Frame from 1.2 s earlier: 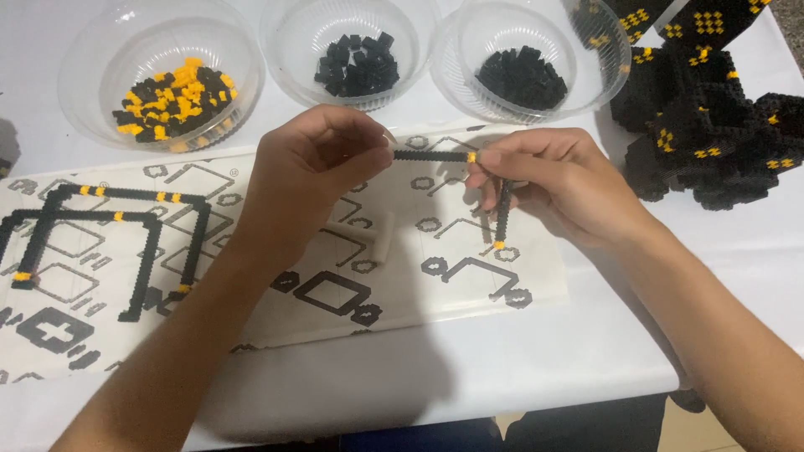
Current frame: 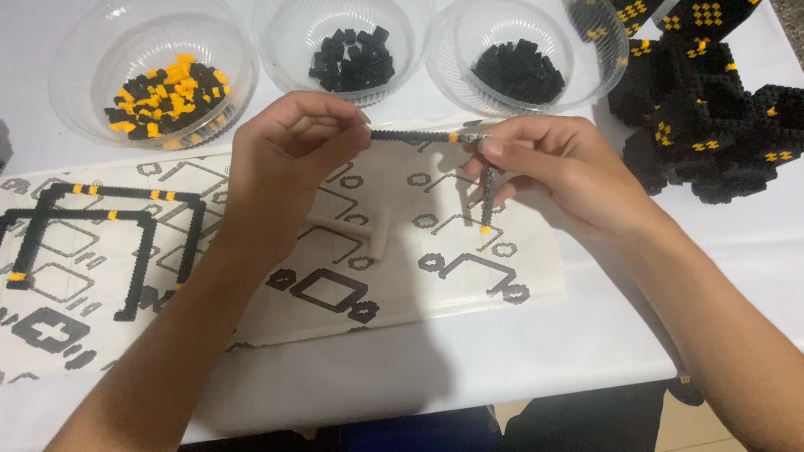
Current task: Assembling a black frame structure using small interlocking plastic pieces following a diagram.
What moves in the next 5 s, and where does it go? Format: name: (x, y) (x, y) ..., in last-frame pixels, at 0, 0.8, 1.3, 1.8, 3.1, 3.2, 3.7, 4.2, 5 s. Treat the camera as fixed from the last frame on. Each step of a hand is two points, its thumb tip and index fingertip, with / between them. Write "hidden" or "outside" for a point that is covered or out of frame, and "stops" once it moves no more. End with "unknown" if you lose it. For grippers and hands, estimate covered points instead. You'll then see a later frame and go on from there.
L-shaped black brick frame with yellow bands: (452, 137) (451, 138) (444, 148) (454, 141) (504, 69) (499, 70) (500, 78) (518, 88) (540, 99)
left hand: (363, 134)/(357, 118) (363, 137)/(357, 118) (204, 63)/(214, 41) (113, 75)/(164, 68) (430, 160)/(435, 149) (432, 161)/(435, 154) (440, 177)/(435, 175) (426, 165)/(422, 164) (427, 159)/(424, 146)
right hand: (485, 147)/(475, 163) (484, 152)/(471, 162) (480, 161)/(459, 169) (489, 149)/(475, 157) (521, 103)/(505, 102) (517, 108)/(506, 94) (504, 122)/(495, 111) (476, 159)/(473, 142) (473, 170)/(456, 144)

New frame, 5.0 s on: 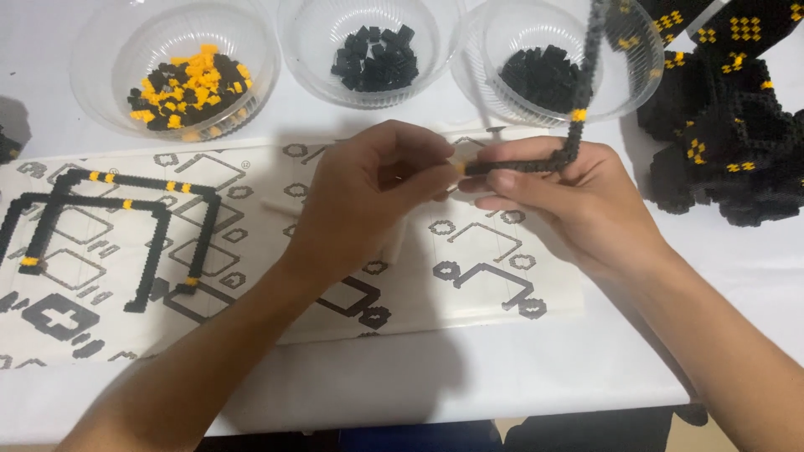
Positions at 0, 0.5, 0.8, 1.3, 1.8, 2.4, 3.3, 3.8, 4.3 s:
L-shaped black brick frame with yellow bands: (578, 117) (586, 103) (590, 104) (587, 107) (585, 110) (584, 109) (575, 109) (561, 111) (490, 141)
left hand: (453, 172)/(451, 159) (436, 157)/(447, 147) (446, 162)/(454, 150) (450, 169)/(451, 155) (450, 170)/(453, 157) (453, 171)/(455, 160) (453, 176)/(452, 166) (451, 191)/(450, 162) (414, 220)/(422, 210)
right hand: (499, 185)/(482, 156) (513, 171)/(497, 150) (510, 173)/(497, 153) (509, 176)/(496, 160) (505, 179)/(494, 163) (503, 176)/(493, 163) (501, 183)/(490, 168) (498, 182)/(516, 109) (467, 216)/(468, 194)

